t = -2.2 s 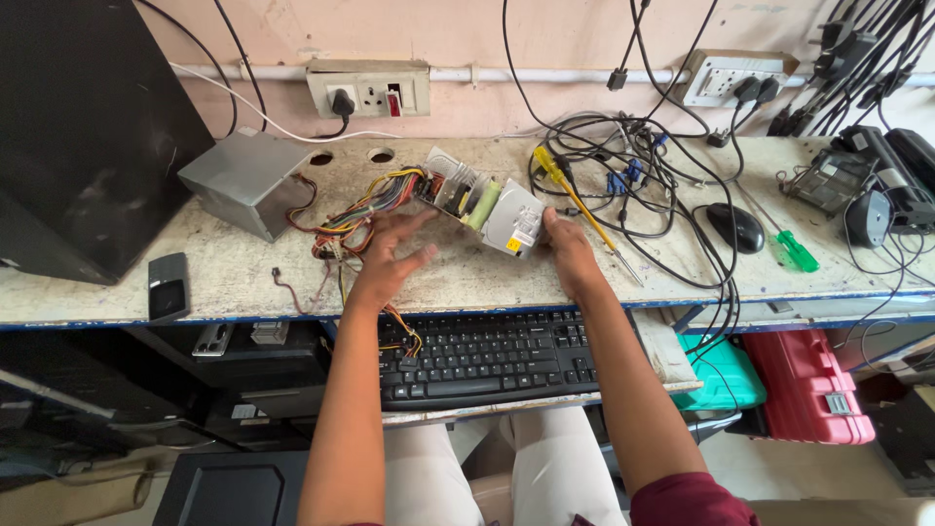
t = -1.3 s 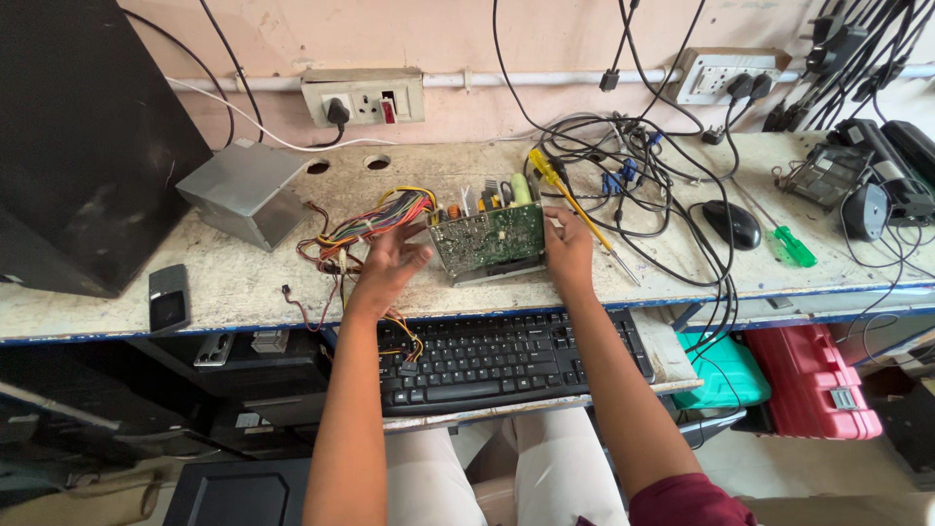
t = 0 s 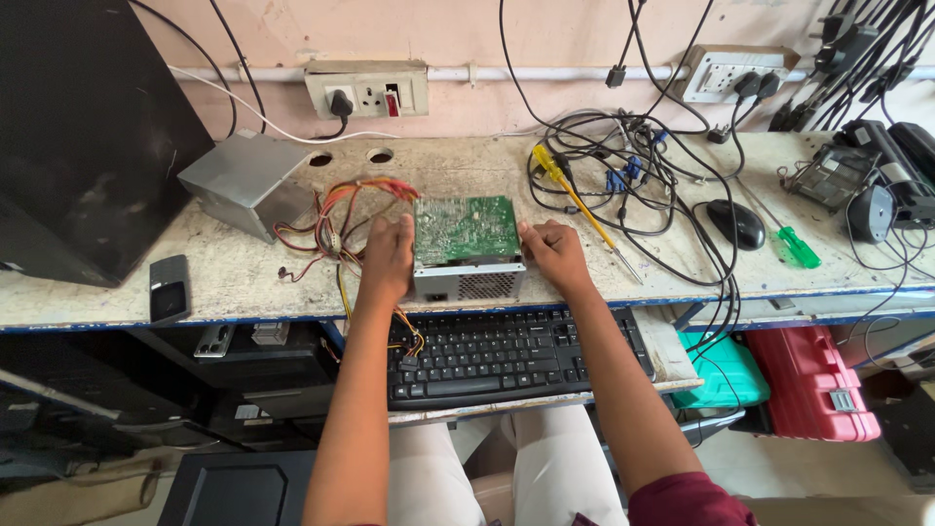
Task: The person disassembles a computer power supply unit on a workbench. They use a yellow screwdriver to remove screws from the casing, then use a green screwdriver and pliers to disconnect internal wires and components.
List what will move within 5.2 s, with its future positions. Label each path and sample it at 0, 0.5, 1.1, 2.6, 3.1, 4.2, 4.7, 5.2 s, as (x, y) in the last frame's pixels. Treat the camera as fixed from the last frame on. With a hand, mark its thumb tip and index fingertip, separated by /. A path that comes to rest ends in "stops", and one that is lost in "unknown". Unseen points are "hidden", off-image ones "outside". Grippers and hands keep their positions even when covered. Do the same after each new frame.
long yellow screwdriver: (580, 206) (580, 206) (580, 206) (594, 88) (565, 102) (563, 97) (569, 90) (530, 88)
left hand: (409, 218)/(408, 243) (402, 213)/(403, 194) (411, 224)/(407, 239) stops
right hand: (519, 226)/(526, 255) (511, 289)/(522, 238) (563, 218)/(542, 227) (613, 74)/(583, 98) (568, 114)/(550, 136) (566, 117)/(546, 140) (560, 96)/(549, 121) (539, 99)/(520, 126)

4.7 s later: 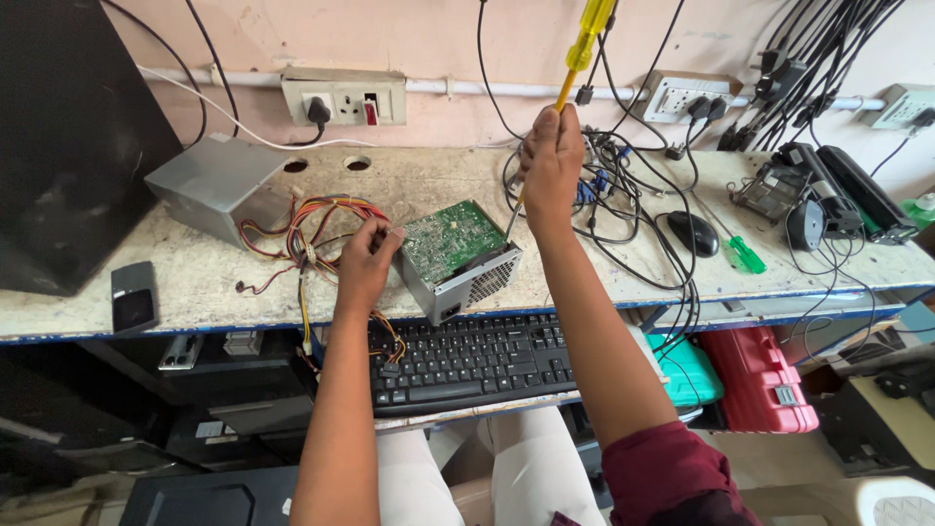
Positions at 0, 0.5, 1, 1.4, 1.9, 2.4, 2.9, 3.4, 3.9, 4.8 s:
long yellow screwdriver: (560, 105) (525, 101) (562, 117) (603, 110) (586, 108) (546, 103) (573, 109) (557, 104) (567, 101) (577, 114)
left hand: (401, 230)/(394, 239) (401, 232)/(393, 239) (403, 230)/(397, 238) (403, 206)/(397, 212) (548, 188)/(565, 185) (540, 192)/(537, 185) (544, 192)/(557, 182) (544, 197)/(541, 181) (542, 210)/(527, 210) (524, 234)/(515, 230)
right hand: (550, 110)/(539, 132) (533, 112)/(513, 136) outside outside outside/(641, 26) (530, 68)/(542, 62) (547, 142)/(557, 121) (543, 124)/(575, 60) (616, 4)/outside (552, 37)/(556, 31)

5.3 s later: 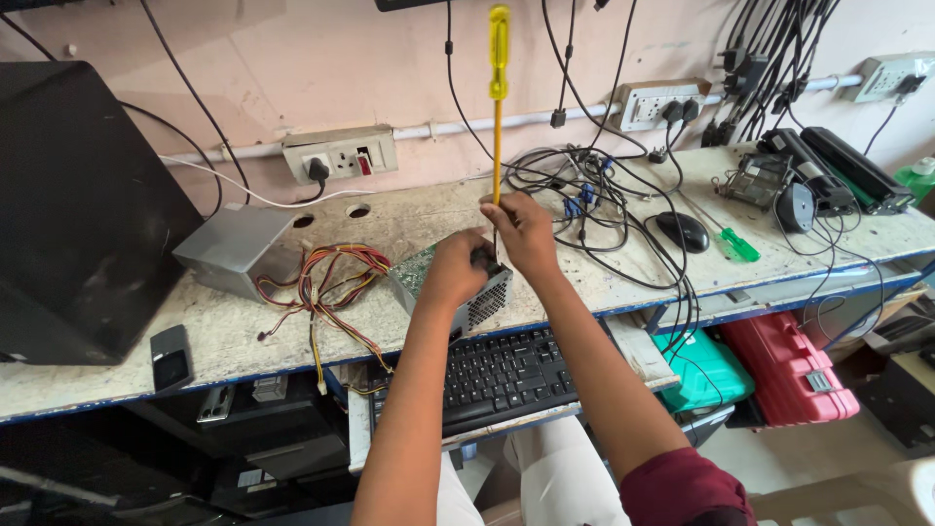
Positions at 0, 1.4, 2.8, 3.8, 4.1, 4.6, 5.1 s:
long yellow screwdriver: (497, 139) (667, 209) (576, 179) (414, 170) (410, 172) (415, 169) (403, 179)
left hand: (484, 259)/(489, 250) (521, 252)/(516, 251) (398, 282)/(403, 271) (408, 298)/(415, 294) stops
right hand: (488, 210)/(489, 202) (637, 216)/(628, 208) (559, 208)/(550, 199) (395, 164)/(382, 169) (388, 165)/(378, 170) (389, 166)/(382, 172) (356, 75)/(369, 89)

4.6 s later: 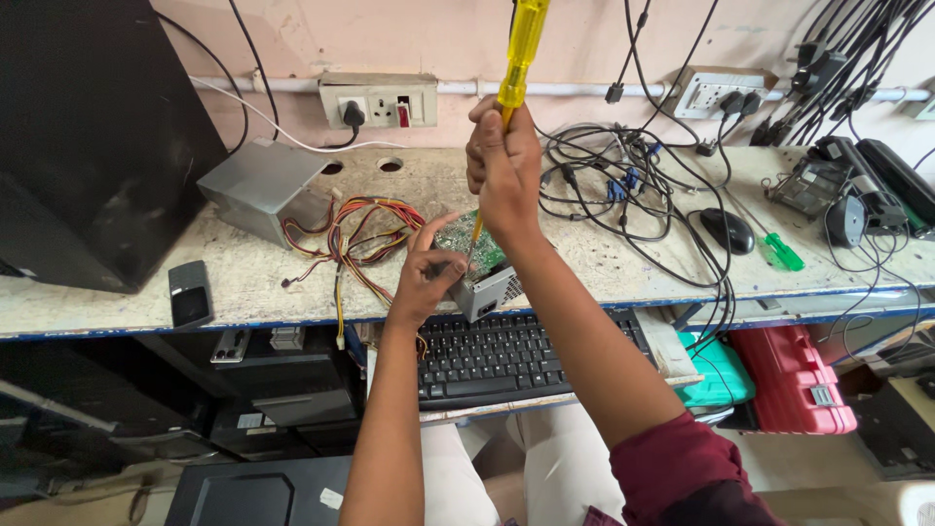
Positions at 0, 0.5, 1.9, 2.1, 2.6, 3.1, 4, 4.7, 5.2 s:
long yellow screwdriver: (504, 124) (494, 133) (487, 145) (502, 134) (494, 117) (533, 123) (541, 146) (541, 150) (689, 196)
left hand: (469, 267)/(471, 267) (470, 268)/(472, 268) (483, 244)/(493, 235) (492, 249)/(473, 243) (491, 254)/(476, 245) (495, 269)/(491, 254) (479, 279)/(480, 268) (439, 298)/(431, 281) (455, 280)/(448, 277)
right hand: (490, 115)/(475, 121) outside/(492, 18) outside/(482, 42) (470, 13)/(490, 1) (471, 195)/(463, 192) (501, 203)/(498, 171) (511, 193)/(507, 171) (549, 184)/(527, 168) (695, 218)/(673, 212)

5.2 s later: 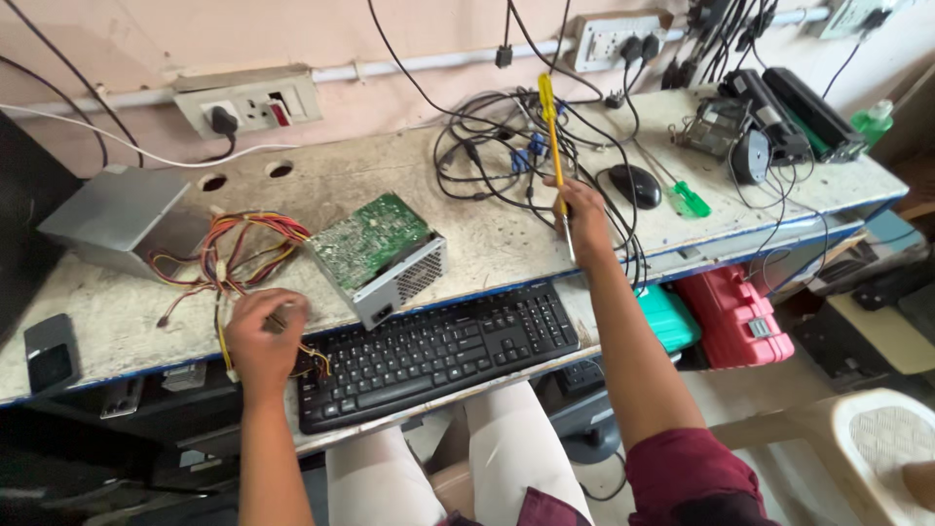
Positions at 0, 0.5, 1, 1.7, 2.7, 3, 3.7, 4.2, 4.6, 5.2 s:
long yellow screwdriver: (558, 165) (553, 166) (550, 168) (473, 213) (343, 122) (347, 126) (236, 152) (251, 137) (250, 131) (235, 138)
left hand: (303, 302)/(295, 301) (512, 267)/(508, 271) (396, 291)/(388, 277) (290, 273)/(277, 247) (277, 290)/(294, 308) (289, 291)/(300, 277) (300, 292)/(301, 276) (276, 282)/(275, 269) (296, 272)/(316, 272) (291, 281)/(314, 279)
right hand: (567, 188)/(547, 184) (562, 188)/(543, 186) (559, 192)/(542, 188) (466, 250)/(455, 234) (313, 203)/(315, 188) (320, 207)/(322, 193) (249, 249)/(265, 238) (259, 241)/(272, 227) (173, 31)/outside outside

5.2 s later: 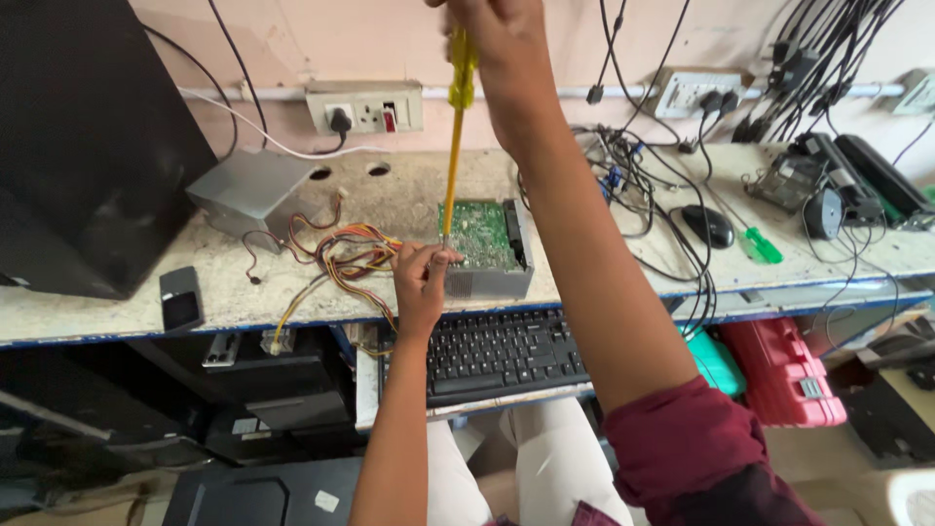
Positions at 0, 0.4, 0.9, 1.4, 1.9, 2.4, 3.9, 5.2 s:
long yellow screwdriver: (457, 124) (478, 128) (478, 141) (477, 131) (462, 136) (496, 116) (682, 201) (686, 202)
left hand: (449, 252)/(456, 255) (448, 251)/(458, 255) (466, 222)/(477, 214) (469, 223)/(471, 209) (476, 229)/(451, 221) (476, 236)/(452, 242) (465, 261)/(470, 251) (560, 252)/(543, 219)
right hand: outside/(442, 11) outside outside/(511, 29) outside/(483, 3) outside/(440, 1) (447, 201)/(450, 185) (663, 220)/(664, 222) (667, 222)/(666, 225)

